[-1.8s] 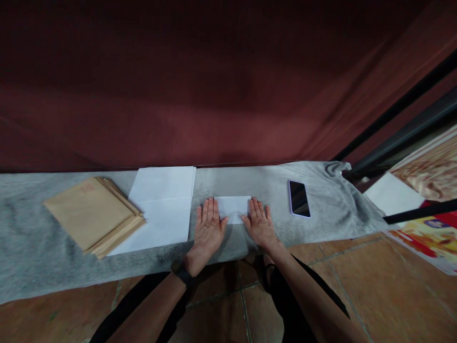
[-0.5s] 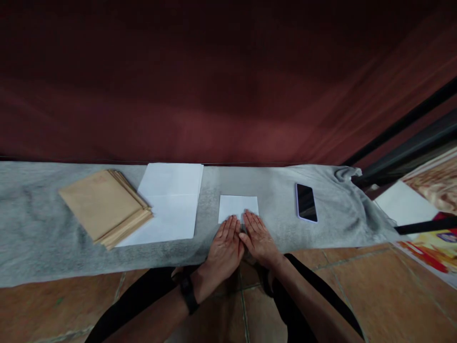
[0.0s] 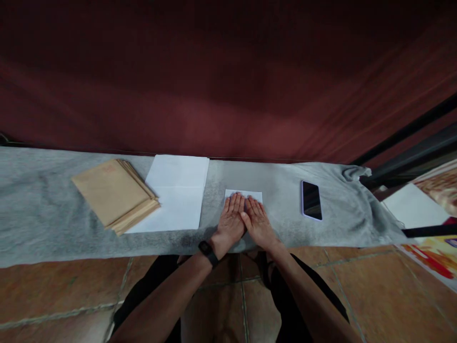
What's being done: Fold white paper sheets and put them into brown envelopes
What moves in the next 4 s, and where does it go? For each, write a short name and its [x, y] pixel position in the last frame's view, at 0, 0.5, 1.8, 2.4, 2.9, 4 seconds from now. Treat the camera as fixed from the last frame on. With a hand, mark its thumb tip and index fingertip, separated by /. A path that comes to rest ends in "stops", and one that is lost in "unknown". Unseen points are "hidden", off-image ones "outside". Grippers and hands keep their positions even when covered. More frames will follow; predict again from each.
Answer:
folded white paper sheet: [243, 203] [244, 204] [244, 205] [258, 192] [241, 204] [239, 205]
left hand: [241, 216]/[244, 199] [247, 214]/[247, 198] [229, 202]/[228, 189] [242, 200]/[231, 188] [224, 204]/[225, 181] [243, 221]/[246, 203]
right hand: [242, 215]/[245, 200] [244, 209]/[247, 197] [244, 210]/[252, 195] [270, 195]/[258, 191] [260, 208]/[260, 199] [243, 216]/[245, 201]

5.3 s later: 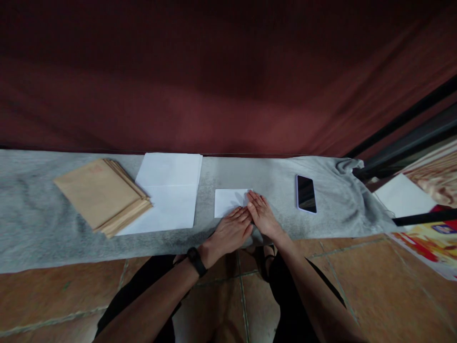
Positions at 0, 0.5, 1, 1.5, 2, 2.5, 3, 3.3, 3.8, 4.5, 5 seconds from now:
left hand: [251, 227]/[254, 214] [241, 212]/[240, 196] [237, 205]/[233, 190] [249, 214]/[249, 198] [239, 214]/[240, 198] [238, 214]/[239, 198] [238, 212]/[238, 196] [237, 210]/[231, 192] [234, 210]/[221, 192] [242, 219]/[237, 200] [242, 221]/[235, 199]
right hand: [249, 205]/[246, 195] [246, 212]/[246, 197] [250, 212]/[252, 197] [253, 212]/[253, 198] [255, 210]/[254, 196] [238, 209]/[240, 195] [242, 206]/[246, 192] [243, 205]/[249, 191] [251, 205]/[252, 192] [241, 214]/[242, 199] [246, 214]/[249, 197]

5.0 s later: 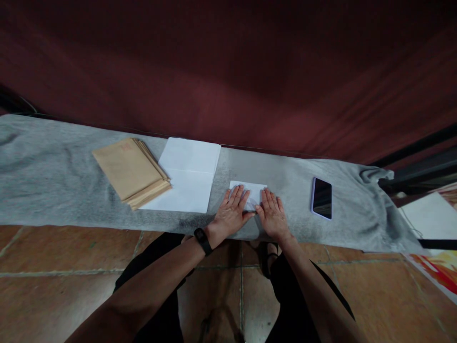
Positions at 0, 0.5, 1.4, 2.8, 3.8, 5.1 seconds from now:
left hand: [253, 214]/[248, 192] [250, 212]/[242, 190] [257, 207]/[261, 196] [263, 226]/[266, 209] [255, 223]/[252, 201] [248, 206]/[248, 189]
right hand: [257, 208]/[262, 192] [258, 209]/[265, 193] [251, 221]/[252, 207] [262, 206]/[259, 194] [258, 204]/[263, 189] [257, 206]/[259, 191]

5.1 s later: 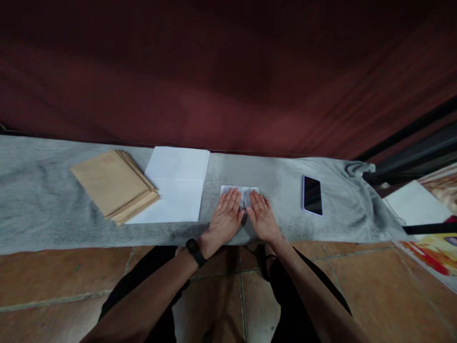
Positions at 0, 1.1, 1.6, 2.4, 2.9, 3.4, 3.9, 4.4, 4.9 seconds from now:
left hand: [240, 211]/[240, 193] [246, 212]/[241, 194] [246, 212]/[241, 194] [250, 215]/[242, 191] [239, 194]/[244, 189] [230, 200]/[226, 184] [232, 205]/[232, 198] [236, 209]/[236, 193] [236, 208]/[229, 191]
right hand: [249, 209]/[250, 194] [251, 206]/[251, 193] [258, 202]/[260, 193] [256, 199]/[258, 201] [259, 196]/[259, 191] [263, 199]/[265, 188] [254, 200]/[255, 188] [240, 209]/[244, 194] [248, 210]/[257, 194]

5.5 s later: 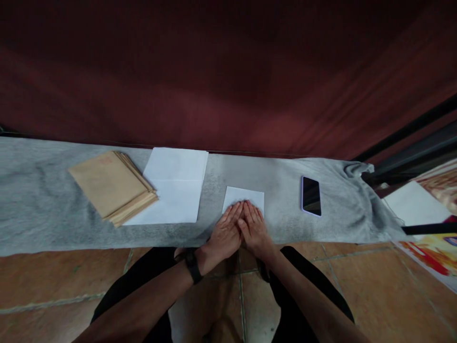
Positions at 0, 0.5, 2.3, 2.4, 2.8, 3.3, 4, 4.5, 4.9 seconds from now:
brown envelope: [108, 184] [108, 184] [109, 180] [110, 179] [109, 179] [137, 152] [218, 174] [238, 181] [237, 207]
left hand: [241, 226]/[246, 208] [243, 231]/[239, 208] [115, 196]/[98, 201] [114, 196]/[104, 202] [126, 190]/[106, 194] [166, 176]/[157, 181] [219, 188]/[214, 185] [238, 211]/[234, 195] [235, 225]/[248, 195]
right hand: [241, 222]/[245, 203] [246, 227]/[254, 207] [243, 208]/[247, 194] [243, 208]/[247, 195] [243, 209]/[246, 195] [235, 206]/[229, 198] [242, 197]/[239, 193] [252, 194]/[248, 192] [255, 211]/[251, 207]

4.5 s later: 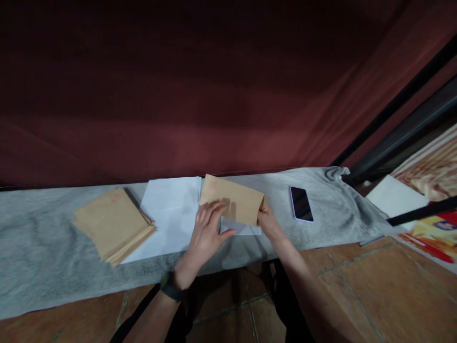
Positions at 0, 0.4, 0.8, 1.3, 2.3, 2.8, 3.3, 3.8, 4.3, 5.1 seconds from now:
folded white paper sheet: [240, 225] [240, 225] [240, 225] [240, 225] [240, 225] [240, 225] [240, 225] [240, 221] [256, 199] [249, 211]
brown envelope: [231, 201] [233, 226] [231, 223] [234, 224] [233, 229] [242, 244] [231, 234] [195, 224] [198, 223] [202, 219]
left hand: [235, 229]/[229, 215] [235, 244]/[242, 212] [232, 241]/[243, 210] [235, 244]/[238, 209] [239, 250]/[241, 213] [240, 263]/[255, 232] [234, 249]/[246, 219] [201, 239]/[203, 205] [203, 239]/[205, 204] [208, 236]/[209, 201]
right hand: [245, 211]/[242, 209] [250, 227]/[247, 224] [254, 226]/[250, 219] [264, 210]/[264, 212] [266, 221]/[260, 221] unknown

